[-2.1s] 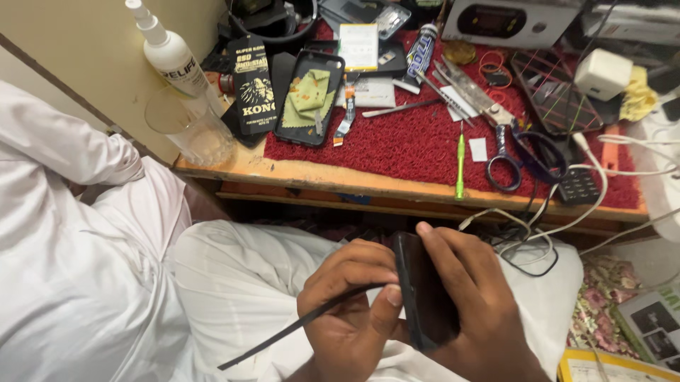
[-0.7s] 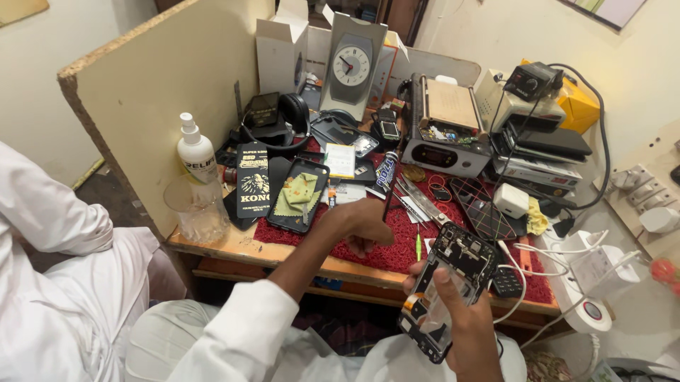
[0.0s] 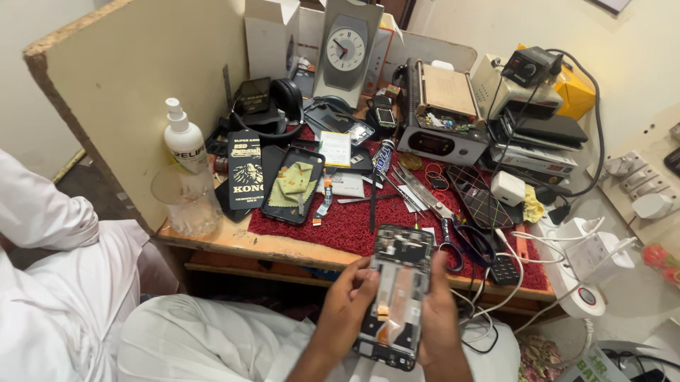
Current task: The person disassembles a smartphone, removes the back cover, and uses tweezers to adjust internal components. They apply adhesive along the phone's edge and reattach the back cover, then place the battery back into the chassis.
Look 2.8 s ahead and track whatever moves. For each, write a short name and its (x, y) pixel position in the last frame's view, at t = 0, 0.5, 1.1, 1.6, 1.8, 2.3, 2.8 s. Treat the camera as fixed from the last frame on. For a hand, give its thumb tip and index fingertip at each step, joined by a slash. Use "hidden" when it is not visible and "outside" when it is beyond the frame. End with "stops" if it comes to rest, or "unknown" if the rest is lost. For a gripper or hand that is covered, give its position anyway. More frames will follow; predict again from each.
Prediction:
opened black smartphone: (395, 297) (330, 305) (334, 324) (305, 326) (316, 331) (341, 378) (325, 376)
black tweezers with gold marks: (373, 204) (373, 204) (373, 204) (361, 216) (363, 220) (459, 325) (457, 379)
left hand: (378, 271)/(383, 258) (311, 290)/(341, 277) (289, 284)/(348, 275) (255, 313)/(321, 265) (274, 370)/(323, 286) outside/(346, 336) outside/(337, 337)
right hand: (441, 254)/(388, 257) (385, 251)/(370, 256) (383, 226)/(361, 215) (373, 219)/(358, 209) (376, 227)/(362, 217) (472, 326)/(464, 304) outside

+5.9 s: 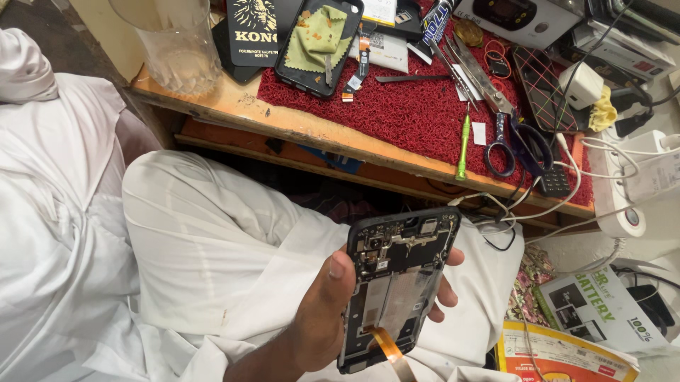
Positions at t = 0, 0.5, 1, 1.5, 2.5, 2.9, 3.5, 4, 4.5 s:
opened black smartphone: (395, 289) (372, 269) (360, 244) (376, 255) (397, 283) (395, 300) (393, 365) stops
silver tweezers: (457, 76) (457, 76) (457, 76) (459, 57) (570, 181) (553, 224) (519, 278) (516, 294) (520, 301)
left hand: (337, 256)/(400, 254) (315, 223)/(403, 215) (315, 194)/(389, 197) (326, 212)/(407, 207) (351, 252)/(426, 220) (358, 282)/(430, 231) (361, 302)/(437, 327) (365, 310)/(440, 331) (369, 308)/(447, 330)
right hand: outside/(588, 356) (534, 257)/(623, 153) (480, 88)/(481, 75) (466, 87)/(467, 77) (506, 207)/(519, 197) (498, 232)/(527, 218) (458, 312)/(465, 292) (465, 324)/(465, 303) (471, 323)/(477, 307)

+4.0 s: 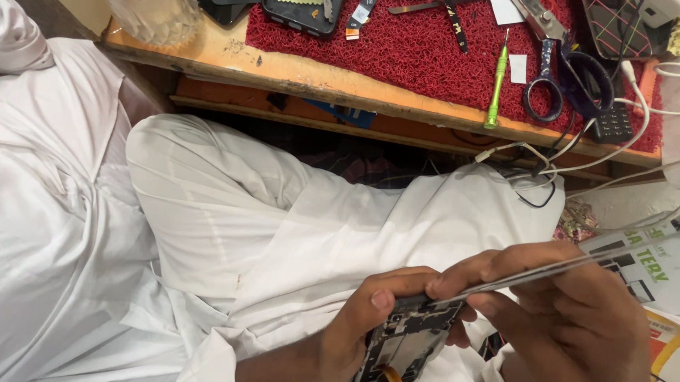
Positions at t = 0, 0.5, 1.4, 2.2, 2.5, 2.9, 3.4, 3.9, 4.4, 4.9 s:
opened black smartphone: (409, 342) (409, 342) (407, 344) (433, 366) outside outside outside outside (440, 372) (439, 371)
silver tweezers: (552, 270) (556, 280) (547, 354) hidden hidden hidden hidden hidden outside outside
left hand: (377, 283)/(461, 299) (381, 281)/(468, 299) (395, 290)/(471, 304) outside/(468, 332) outside/(477, 350) outside/(481, 357) outside/(478, 351) outside/(479, 345) outside/(476, 338) outside/(473, 338)
right hand: (489, 292)/(490, 271) (495, 293)/(503, 277) (472, 338)/(443, 311) outside/(490, 366) outside/(511, 369) outside outside outside outside outside

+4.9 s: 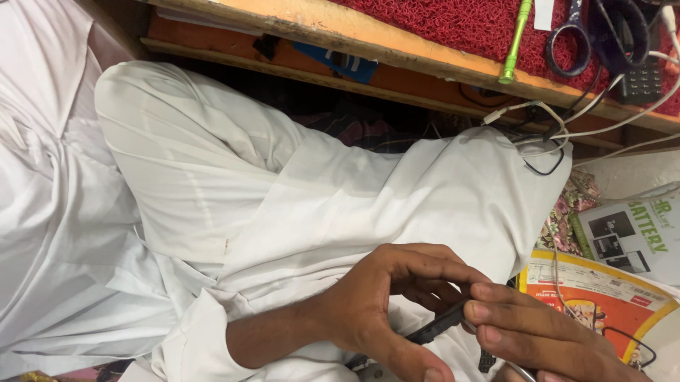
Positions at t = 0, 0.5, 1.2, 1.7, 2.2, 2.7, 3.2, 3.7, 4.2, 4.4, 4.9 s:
opened black smartphone: (433, 331) (459, 334) (449, 330) (450, 330) (364, 246) (353, 169) (366, 87) (366, 89) (371, 95) (390, 100) (372, 107)
silver tweezers: (518, 370) (539, 358) (566, 341) (567, 337) (588, 157) outside outside stops
left hand: (432, 381)/(468, 300) outside/(483, 298) (482, 373)/(466, 260) outside/(466, 255) (354, 174)/(392, 154) (275, 63)/(362, 59) outside outside (196, 41)/outside (199, 41)/outside (245, 50)/outside
right hand: (540, 379)/(511, 348) (528, 357)/(535, 345) (541, 341)/(547, 333) (540, 334)/(544, 326) (579, 164)/(575, 160) outside (524, 123)/(574, 83) (384, 217)/(449, 150) (418, 209)/(483, 136) (436, 214)/(508, 139) (397, 227)/(476, 154)

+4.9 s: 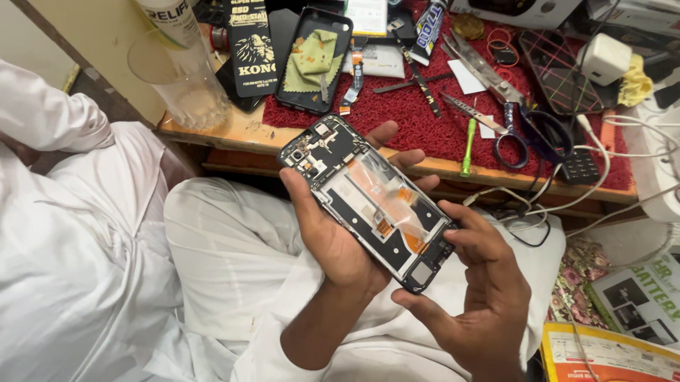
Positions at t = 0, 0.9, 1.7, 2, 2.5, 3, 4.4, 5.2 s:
opened black smartphone: (368, 204) (360, 169) (322, 164) (325, 163) (325, 165) (299, 160) (312, 198) (365, 250)
thin razor blade: hidden hidden hidden hidden hidden (462, 33) (369, 76) (414, 192)
left hand: (281, 174)/(366, 122) (301, 138)/(330, 99) (259, 133)/(299, 104) (265, 135)/(302, 109) (270, 137)/(308, 111) (240, 135)/(277, 108) (300, 202)/(328, 139) (348, 240)/(396, 193)
right hand: (399, 297)/(451, 232) (397, 233)/(400, 199) (448, 56)/(455, 25) (470, 60)/(472, 20) (445, 49)/(457, 42) (455, 41)/(463, 38) (374, 94)/(378, 73) (429, 201)/(435, 170)

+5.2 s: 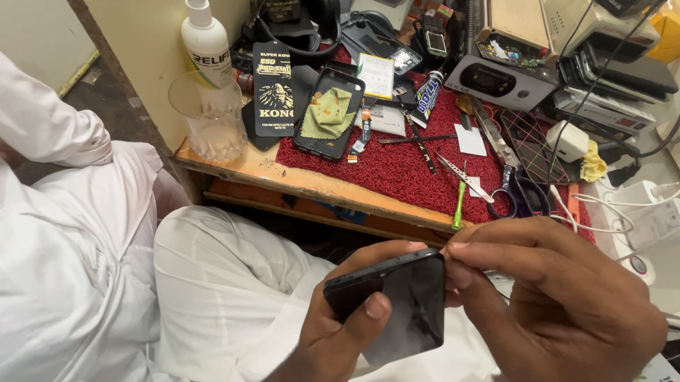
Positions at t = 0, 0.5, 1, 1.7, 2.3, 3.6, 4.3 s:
opened black smartphone: (391, 306) (398, 310) (402, 311) (424, 282) (449, 308) (462, 333) (473, 355)
thin razor blade: (443, 253) (448, 251) (454, 258) (543, 256) (503, 314) hidden hidden
left hand: (381, 295)/(417, 249) (392, 290)/(423, 249) (402, 303)/(435, 254) (434, 293)/(448, 248) (458, 341)/(474, 264) (492, 379)/(491, 305) outside/(511, 335)
right hand: (457, 262)/(466, 235) (457, 261)/(470, 236) (471, 273)/(471, 249) (559, 276)/(562, 265) (491, 317)/(502, 305) (496, 348)/(495, 317) (514, 377)/(509, 359)

